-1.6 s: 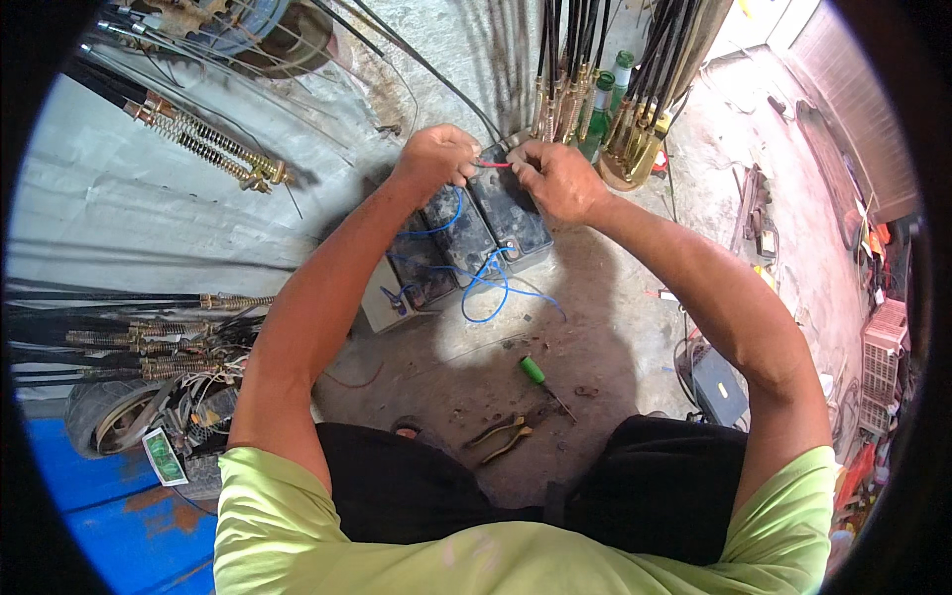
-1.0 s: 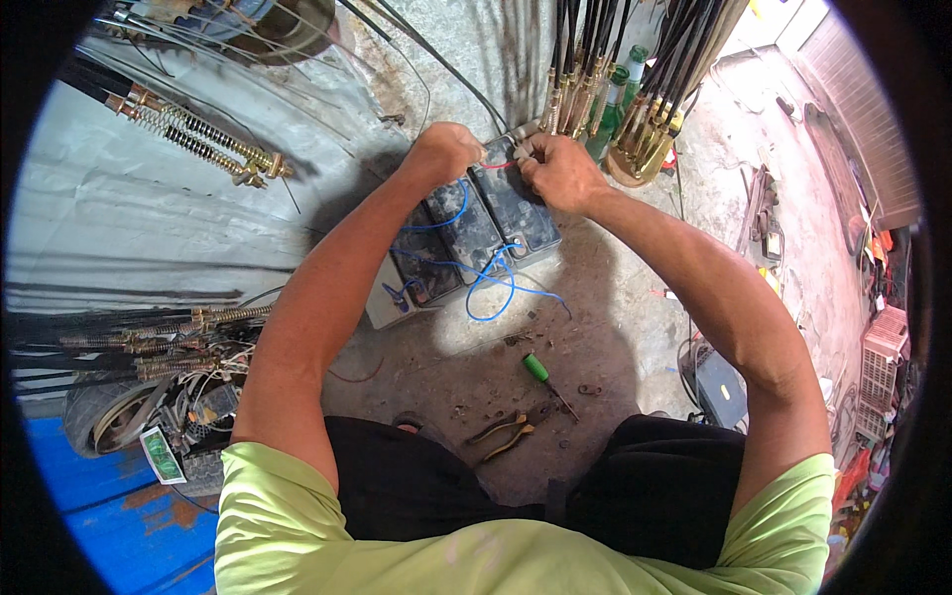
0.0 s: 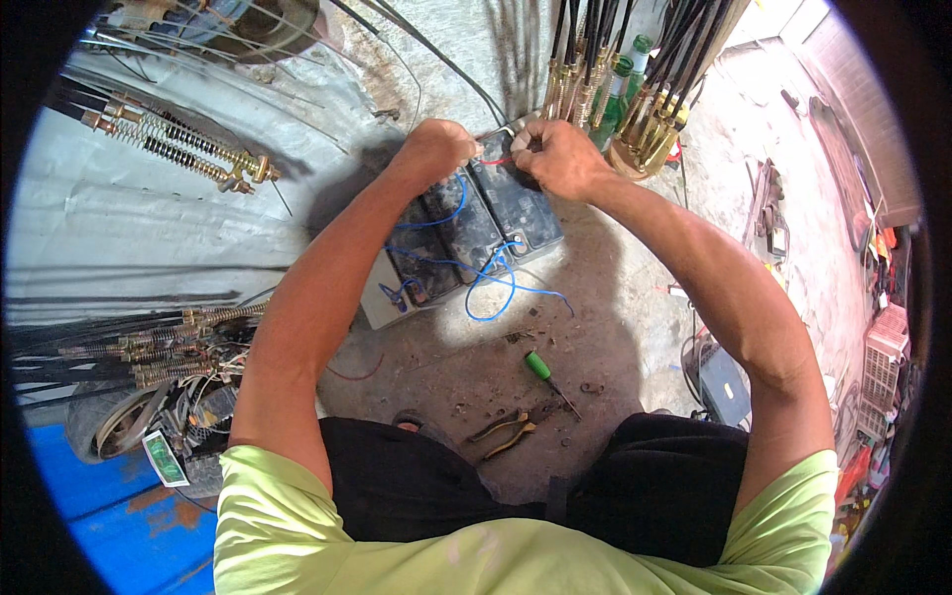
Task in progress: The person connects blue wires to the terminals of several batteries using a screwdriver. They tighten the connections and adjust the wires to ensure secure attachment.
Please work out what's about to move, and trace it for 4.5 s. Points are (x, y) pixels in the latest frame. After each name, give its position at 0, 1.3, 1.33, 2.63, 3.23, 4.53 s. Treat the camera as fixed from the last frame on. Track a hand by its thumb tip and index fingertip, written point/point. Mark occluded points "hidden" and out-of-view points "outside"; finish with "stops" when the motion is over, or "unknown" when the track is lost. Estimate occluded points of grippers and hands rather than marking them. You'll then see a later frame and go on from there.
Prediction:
short red wire: (492, 162) hidden hidden (488, 157) (481, 144) (485, 159)
right hand: (517, 162)/(523, 160) (500, 160)/(507, 151) (500, 160)/(507, 151) (499, 163)/(508, 149) (500, 162)/(507, 151) (502, 154)/(510, 143)

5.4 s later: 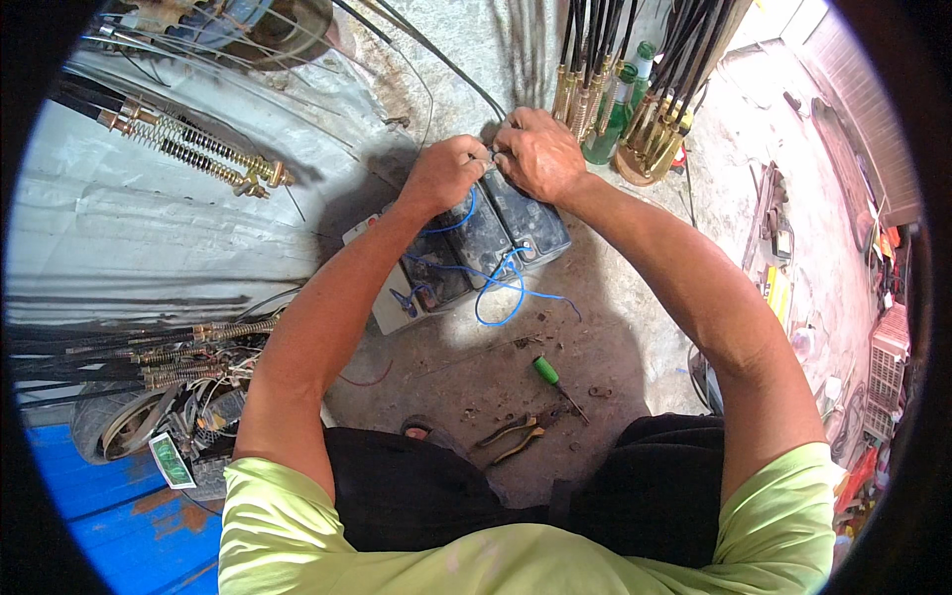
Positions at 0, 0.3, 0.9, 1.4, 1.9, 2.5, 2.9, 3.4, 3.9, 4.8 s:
short red wire: hidden hidden hidden hidden hidden (494, 154) (482, 136) (467, 115) stops
right hand: (504, 157)/(506, 144) (500, 156)/(503, 144) (504, 156)/(506, 145) (504, 154)/(506, 144) (504, 155)/(505, 143) (507, 147)/(506, 135) (509, 141)/(508, 125) (501, 169)/(494, 147) stops

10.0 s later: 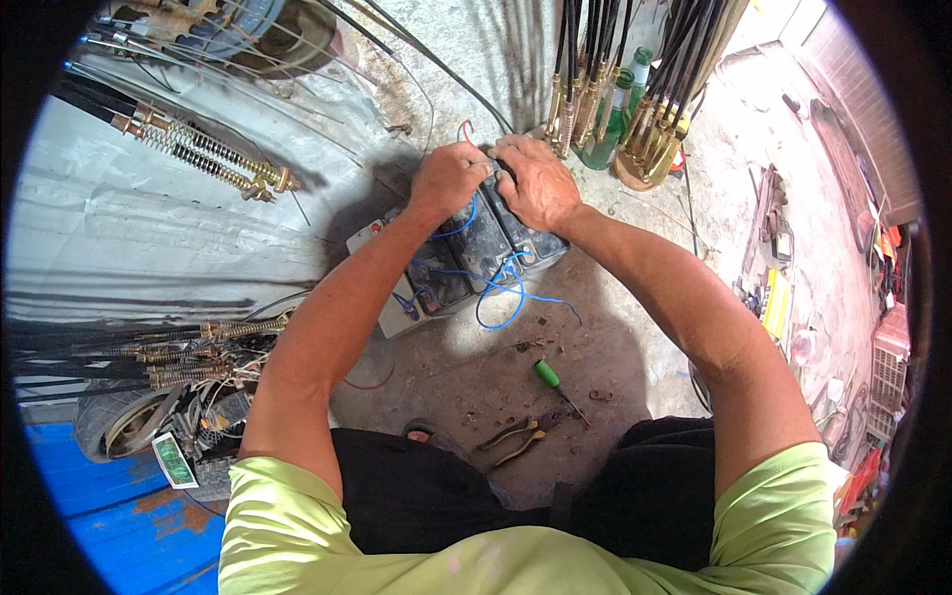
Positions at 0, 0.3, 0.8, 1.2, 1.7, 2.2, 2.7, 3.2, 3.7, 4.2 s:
right hand: (505, 178)/(497, 152) (506, 178)/(498, 151) (507, 179)/(496, 154) (505, 178)/(494, 157) (503, 179)/(493, 156) (503, 178)/(494, 156) (505, 177)/(496, 155) (507, 179)/(498, 152) (567, 196)/(561, 163) (557, 357)/(566, 345)

